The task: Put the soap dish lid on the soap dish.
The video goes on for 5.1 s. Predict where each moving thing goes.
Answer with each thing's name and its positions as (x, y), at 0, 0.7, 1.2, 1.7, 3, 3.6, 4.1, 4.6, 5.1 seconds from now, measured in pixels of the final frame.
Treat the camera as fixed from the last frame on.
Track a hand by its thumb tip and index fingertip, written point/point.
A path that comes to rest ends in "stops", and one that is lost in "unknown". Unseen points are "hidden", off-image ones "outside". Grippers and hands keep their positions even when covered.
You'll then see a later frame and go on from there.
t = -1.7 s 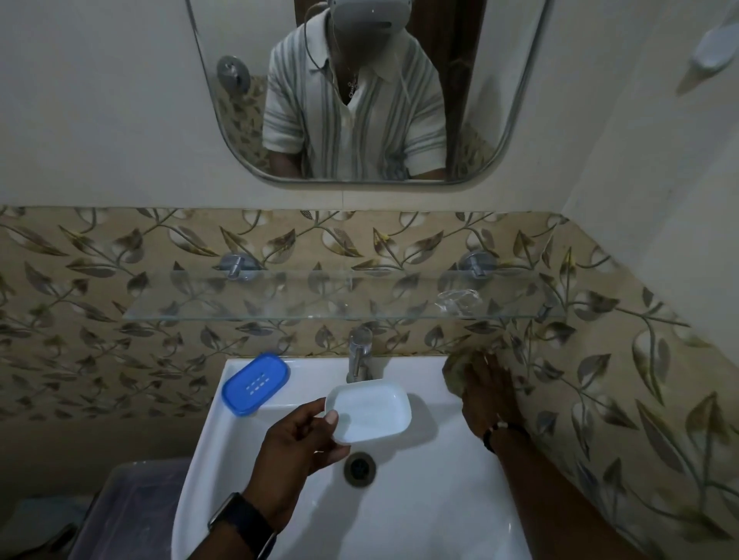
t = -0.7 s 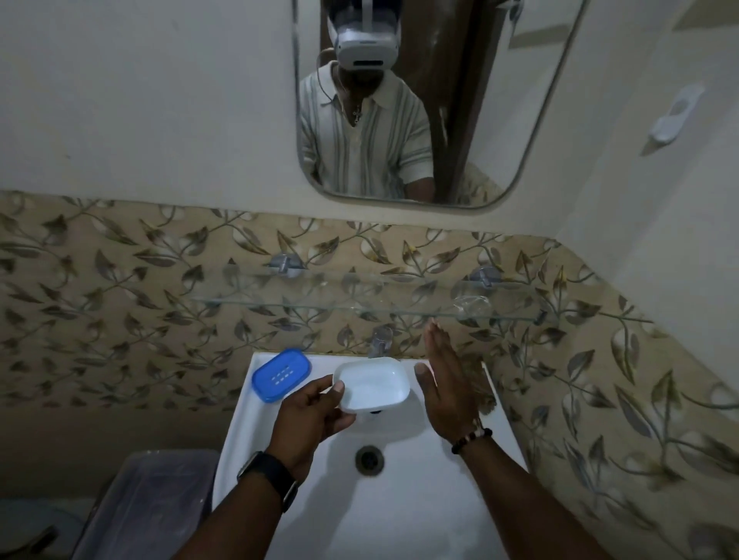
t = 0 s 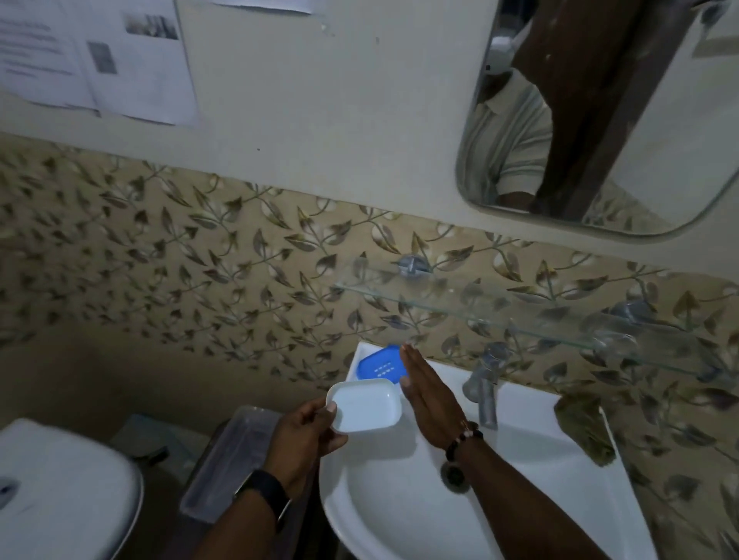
white soap dish lid: (365, 406) (317, 415) (327, 407) (394, 402) (478, 391) (493, 378) (500, 381) (490, 385) (494, 389)
blue slotted soap dish base: (381, 366) (381, 366) (381, 373) (440, 365) (491, 424) (491, 401) (492, 412) (484, 410) (489, 415)
left hand: (336, 409)/(343, 406) (285, 420)/(290, 411) (296, 411)/(298, 400) (364, 402)/(365, 388) (503, 438)/(489, 387) (484, 412)/(465, 339) (496, 407)/(470, 340) (489, 402)/(466, 349) (489, 407)/(467, 357)
right hand: (404, 378)/(403, 348) (387, 397)/(373, 372) (413, 395)/(381, 363) (466, 361)/(452, 342) (520, 411)/(524, 382) (538, 409)/(534, 372) (551, 408)/(547, 381) (517, 436)/(531, 378) (535, 424)/(540, 385)

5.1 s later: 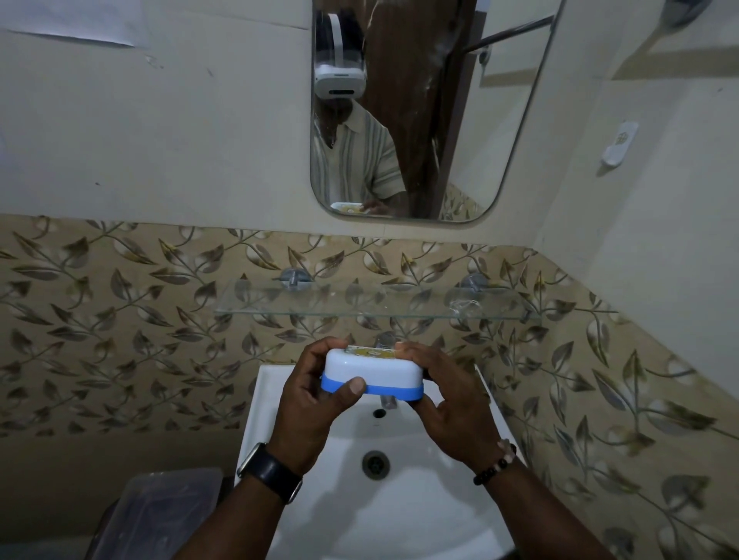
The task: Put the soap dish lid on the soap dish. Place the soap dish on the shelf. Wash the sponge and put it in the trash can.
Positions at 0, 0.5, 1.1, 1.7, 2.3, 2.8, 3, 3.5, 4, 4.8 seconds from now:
white soap dish lid: (373, 367) (380, 368) (387, 304) (387, 268) (384, 282) (378, 283) stops
blue slotted soap dish base: (373, 390) (381, 389) (381, 332) (386, 290) (383, 303) (376, 302) stops
olive green sponge cloth: (469, 381) (469, 381) (469, 381) (469, 381) (469, 381) (469, 381) (469, 381) (464, 373) (460, 367) (435, 371)
left hand: (361, 380)/(343, 345) (370, 385)/(361, 349) (384, 328)/(368, 279) (387, 284)/(372, 248) (389, 290)/(373, 259) (457, 310)/(449, 281) (483, 352)/(480, 325) (472, 376)/(479, 349) (457, 392)/(468, 377) (432, 358)/(429, 358)
right hand: (406, 385)/(402, 352) (418, 382)/(407, 350) (406, 327)/(412, 289) (402, 283)/(404, 256) (400, 294)/(406, 262) (466, 310)/(482, 278) (494, 353)/(517, 317) (477, 385)/(493, 353) (471, 399)/(468, 374) (448, 351)/(447, 352)

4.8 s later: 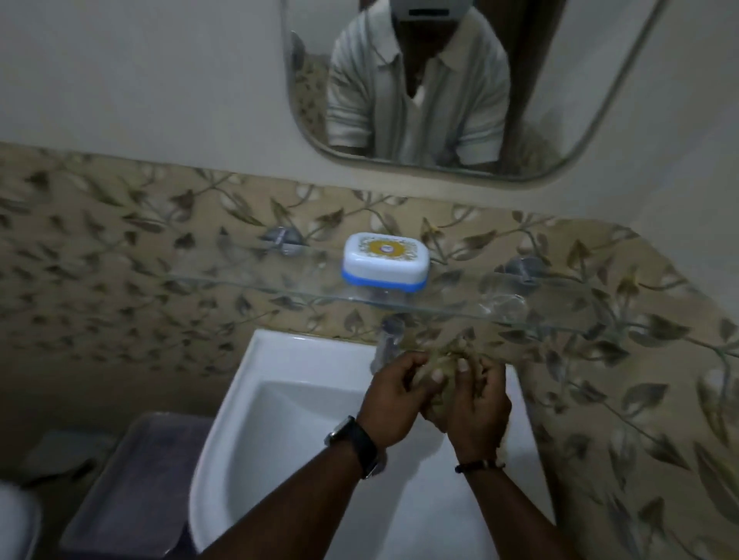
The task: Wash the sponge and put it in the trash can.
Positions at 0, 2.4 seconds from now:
olive green sponge cloth: (445, 383) (135, 440)
left hand: (439, 370)/(439, 366) (138, 492)/(142, 463)
right hand: (466, 363)/(465, 362) (145, 468)/(147, 457)

